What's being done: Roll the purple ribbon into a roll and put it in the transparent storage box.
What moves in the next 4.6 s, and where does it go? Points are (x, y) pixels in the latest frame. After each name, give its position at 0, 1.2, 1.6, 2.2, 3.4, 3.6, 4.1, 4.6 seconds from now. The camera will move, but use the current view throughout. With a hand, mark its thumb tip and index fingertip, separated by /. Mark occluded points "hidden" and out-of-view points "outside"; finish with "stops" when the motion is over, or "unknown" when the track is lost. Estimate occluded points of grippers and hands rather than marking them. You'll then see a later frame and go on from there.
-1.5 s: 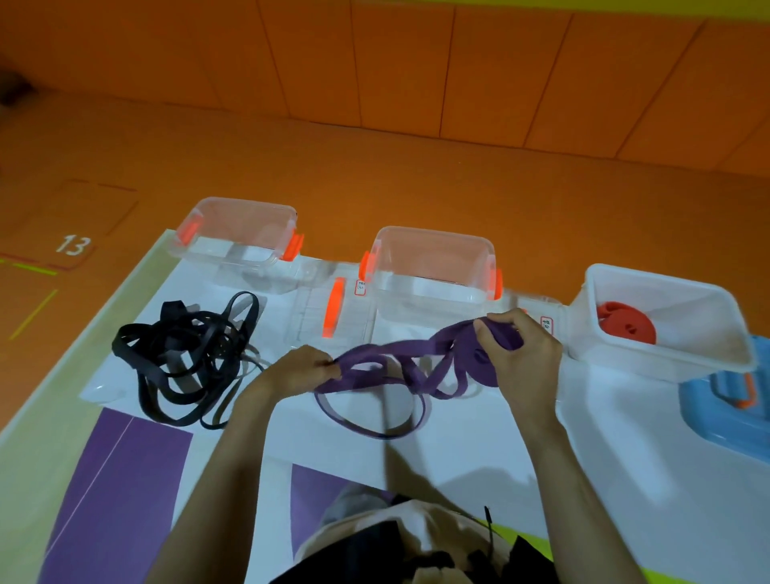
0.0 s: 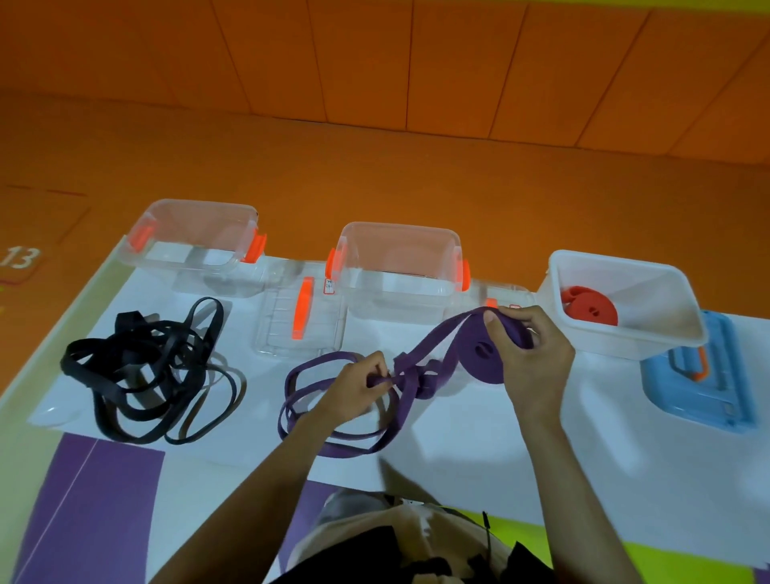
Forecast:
purple ribbon: (481, 349) (438, 356) (429, 355) (428, 356) (410, 301) (402, 287) (402, 277) (398, 288)
purple ribbon: (349, 403) (314, 384) (332, 402) (314, 393) (327, 403) stops
left hand: (389, 383)/(378, 383) (294, 339)/(291, 329) (301, 384)/(310, 347) (378, 373)/(370, 356) (352, 273)/(380, 282) (331, 322)/(354, 331) (357, 364)/(358, 331) (335, 361)/(342, 348)
right hand: (489, 316)/(501, 311) (451, 324)/(457, 330) (442, 325)/(446, 323) (449, 328)/(454, 325) (405, 269)/(418, 251) (407, 248)/(422, 235) (422, 240)/(428, 227) (417, 252)/(419, 242)

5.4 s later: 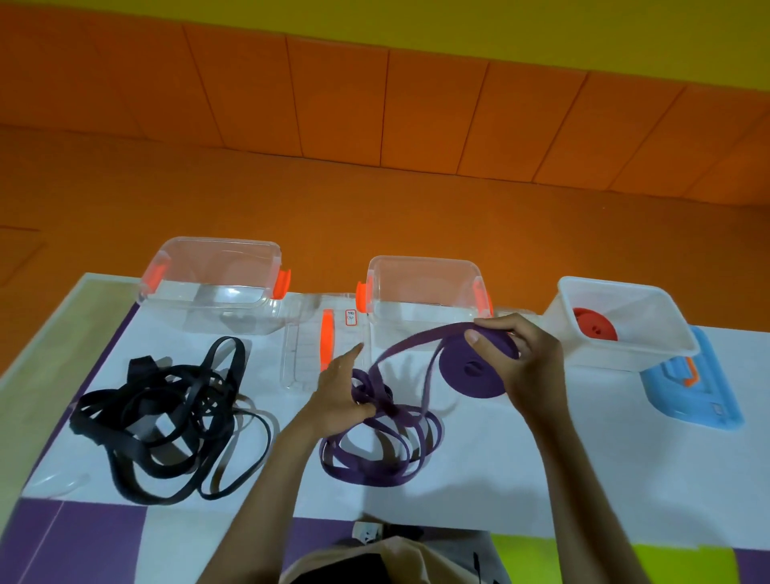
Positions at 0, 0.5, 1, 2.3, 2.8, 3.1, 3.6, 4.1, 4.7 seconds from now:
purple ribbon: (472, 364) (462, 367) (462, 363) (455, 358) (447, 364) (450, 356) (453, 355) (440, 328) (451, 296)
left hand: (377, 402)/(366, 346) (451, 352)/(439, 332) (450, 342)/(443, 327) (435, 344)/(437, 318) (431, 343)/(422, 330) (429, 339)/(431, 319) (434, 342)/(435, 317) (413, 317)/(405, 314) (421, 290)/(413, 279)
right hand: (472, 339)/(482, 321) (459, 343)/(476, 315) (471, 335)/(477, 324) (457, 339)/(470, 324) (448, 341)/(468, 330) (449, 335)/(464, 314) (446, 330)/(462, 312) (442, 307)/(453, 288) (460, 287)/(471, 278)

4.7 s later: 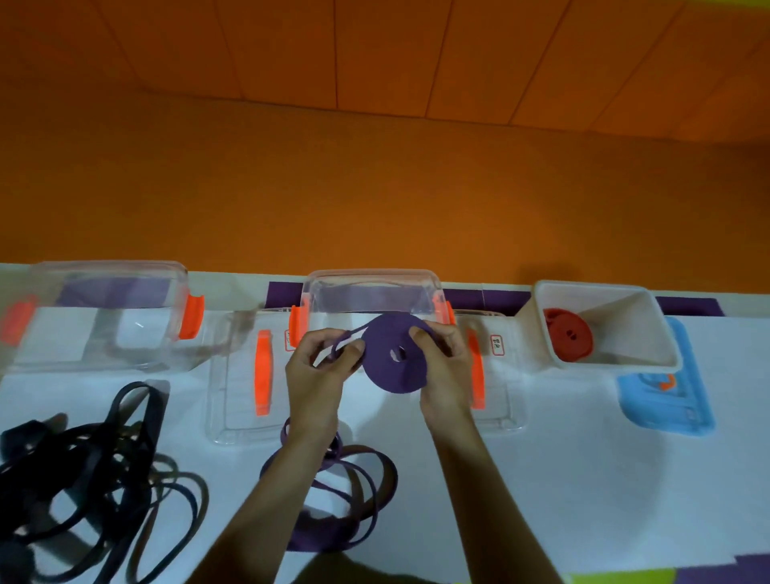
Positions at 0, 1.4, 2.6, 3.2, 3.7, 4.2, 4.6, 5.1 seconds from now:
purple ribbon: (396, 353) (372, 334) (382, 337) stops
purple ribbon: (337, 495) (337, 495) (337, 495) (337, 495) (321, 474) (321, 475) (361, 477) (370, 461)
left hand: (359, 345)/(347, 333) (355, 309)/(347, 315) (366, 316)/(356, 318) (300, 425)/(306, 424) (251, 503)/(257, 495) (310, 482)/(300, 453) (367, 562)/(361, 519) (393, 521)/(380, 486)
right hand: (409, 334)/(421, 325) (392, 342)/(395, 330) (402, 335)/(406, 322) (357, 423)/(352, 427) (328, 484)/(328, 479) (303, 534)/(304, 516) (402, 442)/(387, 439) (429, 453)/(436, 431)

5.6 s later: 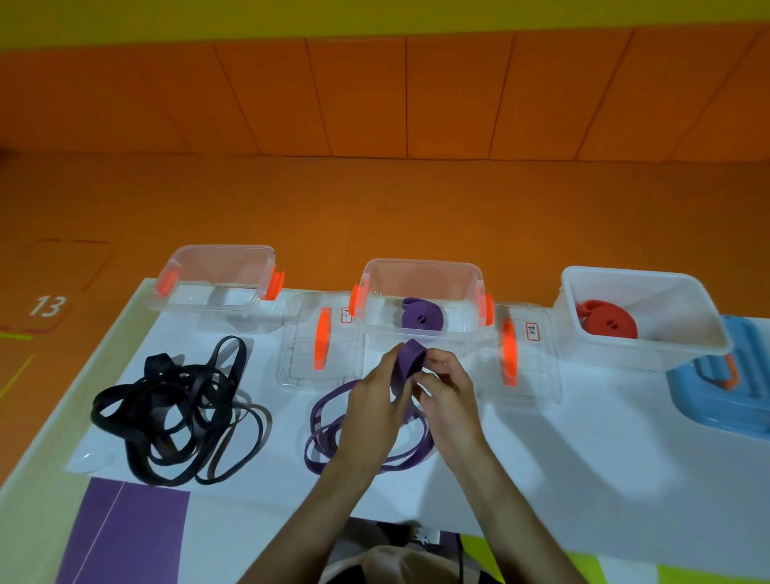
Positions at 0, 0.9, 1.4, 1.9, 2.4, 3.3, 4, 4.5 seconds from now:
purple ribbon: (391, 403) (398, 412) (399, 409) (399, 410) (410, 390) (440, 344) (431, 346) (426, 353)
left hand: (411, 375)/(406, 348) (433, 381)/(432, 368) (423, 365)/(419, 359) (425, 368)/(427, 352) (426, 345)/(427, 332) (430, 345)/(438, 316) (430, 350)/(429, 325) (415, 348)/(418, 334)
right hand: (414, 380)/(413, 359) (446, 364)/(454, 366) (437, 358)/(425, 359) (436, 358)/(428, 348) (446, 348)/(448, 342) (451, 340)/(459, 334) (446, 342)/(456, 342) (427, 354)/(440, 347)

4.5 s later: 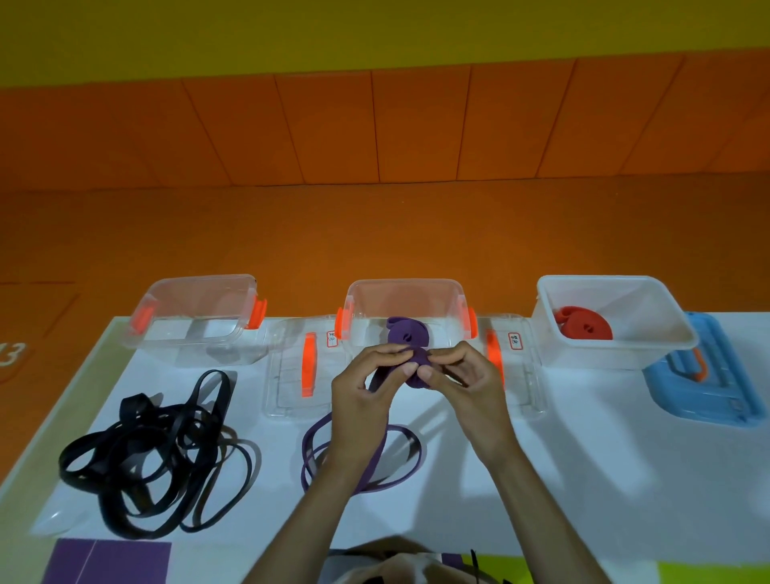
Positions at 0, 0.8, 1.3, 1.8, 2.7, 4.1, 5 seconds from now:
purple ribbon: (415, 370) (414, 357) (421, 355) (424, 362) (415, 352) stops
left hand: (406, 364)/(408, 350) (404, 358)/(400, 339) (413, 354)/(409, 329) (419, 365)/(411, 345) (407, 360)/(401, 334) (403, 350)/(393, 329) (402, 345)/(400, 322)
right hand: (419, 370)/(430, 361) (426, 351)/(433, 345) (434, 355)/(443, 352) (432, 358)/(444, 350) (429, 347)/(434, 338) (424, 337)/(443, 336) (421, 347)/(432, 333)

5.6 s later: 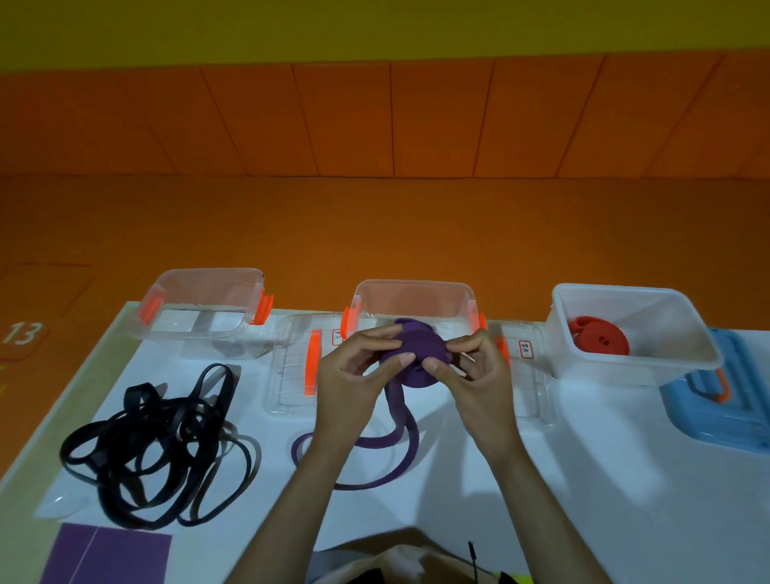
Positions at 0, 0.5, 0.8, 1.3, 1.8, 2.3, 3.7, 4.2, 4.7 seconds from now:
purple ribbon: (419, 359) (425, 363) (418, 368) (428, 374) (419, 372) (422, 367) (409, 364) stops
left hand: (408, 356)/(400, 338) (408, 367)/(406, 339) (408, 361)/(401, 338) (412, 371)/(410, 340) (405, 367)/(400, 339) (402, 372)/(402, 338) (397, 358)/(387, 331) (395, 359)/(389, 326) (392, 365)/(384, 325)
right hand: (422, 356)/(448, 346) (430, 356)/(440, 330) (433, 356)/(444, 344) (429, 364)/(438, 343) (430, 361)/(451, 355) (426, 360)/(446, 343) (422, 349)/(443, 341) (423, 347)/(442, 329) (419, 352)/(436, 328)

